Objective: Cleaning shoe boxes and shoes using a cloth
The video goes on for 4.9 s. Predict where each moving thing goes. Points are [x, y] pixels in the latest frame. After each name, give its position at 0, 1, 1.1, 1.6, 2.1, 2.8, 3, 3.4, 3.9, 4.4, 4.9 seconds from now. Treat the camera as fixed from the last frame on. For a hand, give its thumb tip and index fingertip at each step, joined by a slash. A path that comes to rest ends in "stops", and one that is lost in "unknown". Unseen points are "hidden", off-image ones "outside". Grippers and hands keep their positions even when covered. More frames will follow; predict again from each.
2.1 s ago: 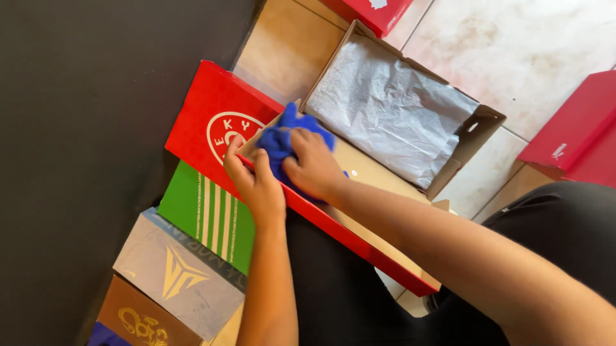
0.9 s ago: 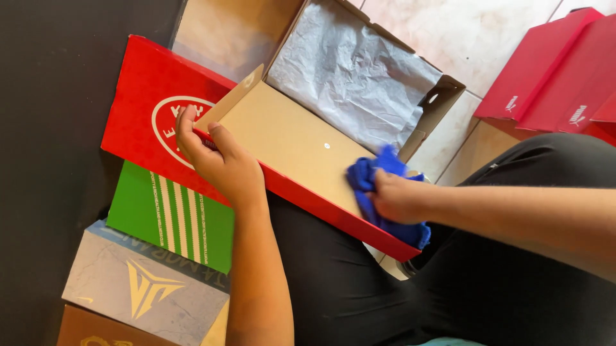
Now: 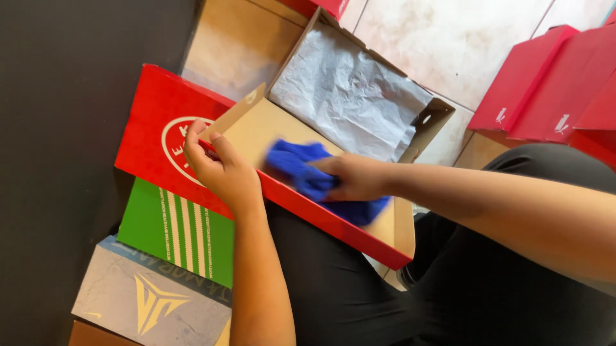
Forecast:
blue cloth: [313, 178] [548, 88] [513, 119] [416, 127] [375, 82] [232, 187] [193, 134] [212, 140] [191, 147] [195, 151] [254, 195]
red Puma shoe box: [327, 135] [357, 108] [356, 106] [321, 90] [271, 65] stops
red Kyrie shoe box: [173, 135] [173, 135] [173, 135] [173, 135] [214, 154] [211, 165] stops
left hand: [216, 134]/[203, 121] [353, 100]/[337, 65] [351, 100]/[336, 65] [314, 118]/[310, 83] [242, 178]/[194, 163] [227, 214]/[200, 213] [228, 214]/[200, 212] [230, 215]/[199, 211] [234, 221]/[201, 210] stops
right hand: [329, 198]/[306, 179] [516, 6]/[533, 32] [472, 65]/[484, 74] [409, 100]/[377, 111] [358, 103]/[334, 68] [264, 197]/[237, 183] [221, 161]/[195, 143] [238, 153]/[221, 144] [216, 168]/[185, 159] [224, 159]/[190, 154] [287, 190]/[252, 199]

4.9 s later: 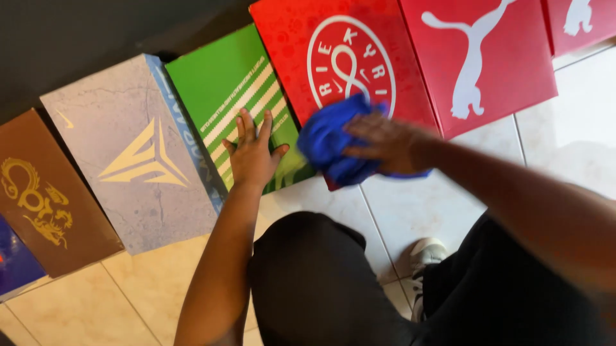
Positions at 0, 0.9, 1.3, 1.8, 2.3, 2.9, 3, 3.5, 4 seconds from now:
blue cloth: [342, 142] [308, 153] [401, 73] [402, 106] [424, 98] [489, 52] [492, 51] [454, 40] [244, 178]
red Kyrie shoe box: [346, 75] [346, 75] [346, 75] [349, 77] [355, 81] [360, 82] [368, 81] [440, 87] [312, 105]
left hand: [285, 148]/[266, 112] [277, 150]/[264, 111] [285, 146]/[266, 112] [320, 128]/[293, 110] [332, 144]/[320, 106] [431, 148]/[434, 141] [435, 152]/[439, 143] [416, 205]/[387, 218] [226, 182]/[186, 149]
right hand: [370, 163]/[342, 145] [342, 186]/[306, 160] [387, 90]/[411, 61] [391, 107]/[411, 87] [429, 89]/[433, 70] [500, 48]/[505, 32] [506, 44]/[511, 28] [462, 38]/[453, 17] [270, 220]/[250, 186]

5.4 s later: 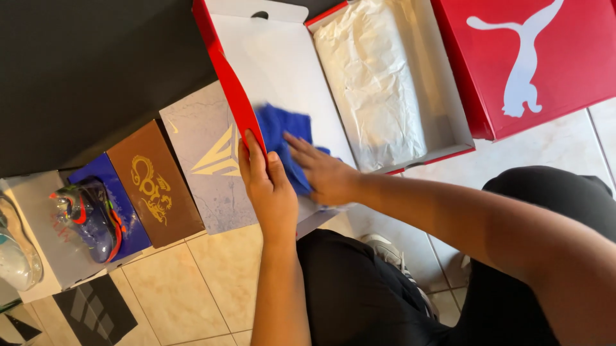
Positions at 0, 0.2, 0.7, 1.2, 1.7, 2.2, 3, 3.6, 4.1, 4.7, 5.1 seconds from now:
blue cloth: [286, 142] [313, 74] [302, 129] [409, 132] [435, 63] [430, 104] [294, 123] [277, 128] [281, 133] [304, 181] [301, 169]
red Kyrie shoe box: [332, 96] [333, 94] [330, 91] [350, 94] [386, 75] stops
left hand: [274, 151]/[250, 128] [279, 152]/[253, 128] [275, 150]/[251, 125] [345, 155]/[317, 116] [402, 164]/[415, 136] [378, 158]/[389, 128] [276, 191]/[254, 175] [283, 193]/[252, 175] stops
right hand: [296, 180]/[280, 149] [302, 106]/[312, 83] [303, 164]/[295, 134] [401, 124]/[396, 118] [448, 84]/[449, 43] [445, 126]/[423, 97] [314, 155]/[283, 143] [298, 150]/[267, 136] [307, 155]/[271, 147] [321, 186]/[294, 195] [327, 192]/[293, 166]

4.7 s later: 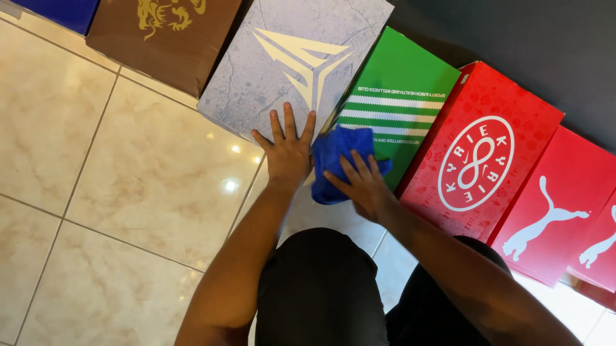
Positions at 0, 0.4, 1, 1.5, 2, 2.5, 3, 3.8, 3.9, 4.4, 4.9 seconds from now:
blue cloth: [342, 161] [344, 149] [386, 148] [393, 152] [392, 163] [405, 167] [456, 169] [365, 124] [328, 144] [335, 131] [352, 121]
green striped shoe box lid: [390, 113] [390, 113] [390, 113] [390, 110] [397, 111] [401, 101] [432, 94] [346, 154] [345, 151] [343, 165] [340, 169]
left hand: [315, 153]/[311, 113] [312, 155]/[312, 113] [335, 168]/[330, 146] [333, 167]/[320, 152] [348, 167]/[333, 140] [358, 140]/[346, 119] [336, 141]/[348, 145] [285, 192]/[249, 171] [282, 193]/[249, 172] [277, 207]/[246, 189] [274, 205]/[249, 190]
right hand: [346, 179]/[326, 165] [340, 186]/[345, 141] [384, 152]/[408, 130] [403, 154]/[410, 149] [396, 158]/[403, 158] [414, 166]/[419, 164] [451, 192]/[459, 165] [335, 151]/[344, 126] [308, 180]/[318, 164] [312, 159]/[322, 133] [326, 154]/[329, 121]

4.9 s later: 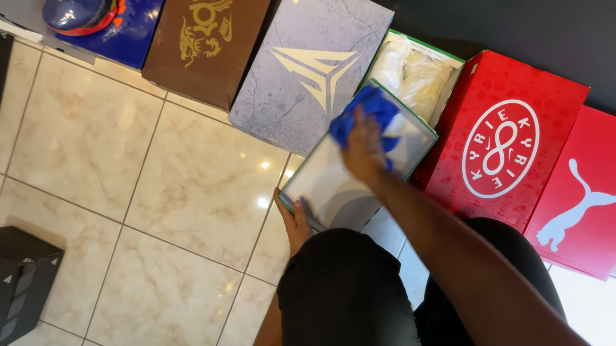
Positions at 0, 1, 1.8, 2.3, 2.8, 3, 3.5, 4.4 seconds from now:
blue cloth: [366, 120] [473, 187] [446, 149] [429, 154] [428, 140] [397, 124] [318, 88] [289, 83]
green striped shoe box lid: [354, 161] [419, 135] [405, 107] [401, 109] [397, 100] stops
left hand: [296, 199]/[274, 188] [370, 201]/[379, 195] [359, 172]/[353, 150] [358, 166]/[372, 153] [313, 145]/[301, 121] [294, 151]/[283, 131] [246, 195]/[202, 203] [249, 202]/[202, 200]
right hand: [344, 153]/[343, 122] [507, 146]/[467, 156] [455, 110]/[462, 107] [413, 131]/[435, 106] [418, 126]/[433, 113] [383, 159]/[382, 130] [308, 128]/[298, 105] [307, 109]/[280, 95]

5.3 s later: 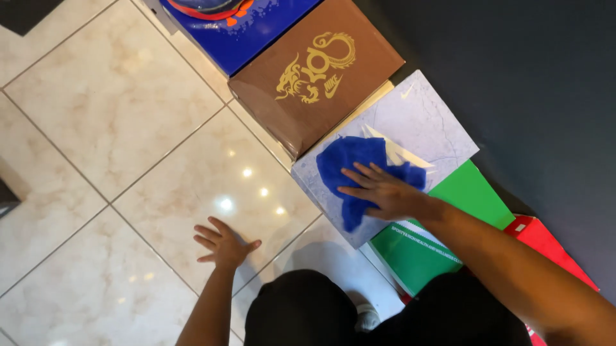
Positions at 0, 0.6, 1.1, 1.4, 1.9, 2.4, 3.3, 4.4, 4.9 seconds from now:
blue cloth: [361, 173] [413, 170] [388, 168] [390, 138] [423, 113] [459, 143] [290, 94] [309, 62] [320, 95]
left hand: [259, 242]/[211, 219] [348, 181]/[351, 164] [326, 169]/[325, 153] [326, 168]/[322, 156] [325, 171]/[321, 159] [326, 171]/[320, 151] [326, 174]/[305, 137] [322, 171]/[299, 129] [307, 169]/[303, 155]
right hand: [369, 206]/[345, 181] [411, 198]/[392, 168] [387, 202]/[369, 181] [373, 168]/[368, 145] [391, 139]/[389, 113] [425, 161]/[436, 137] [299, 128]/[272, 109] [305, 90]/[284, 69] [316, 132]/[301, 110]

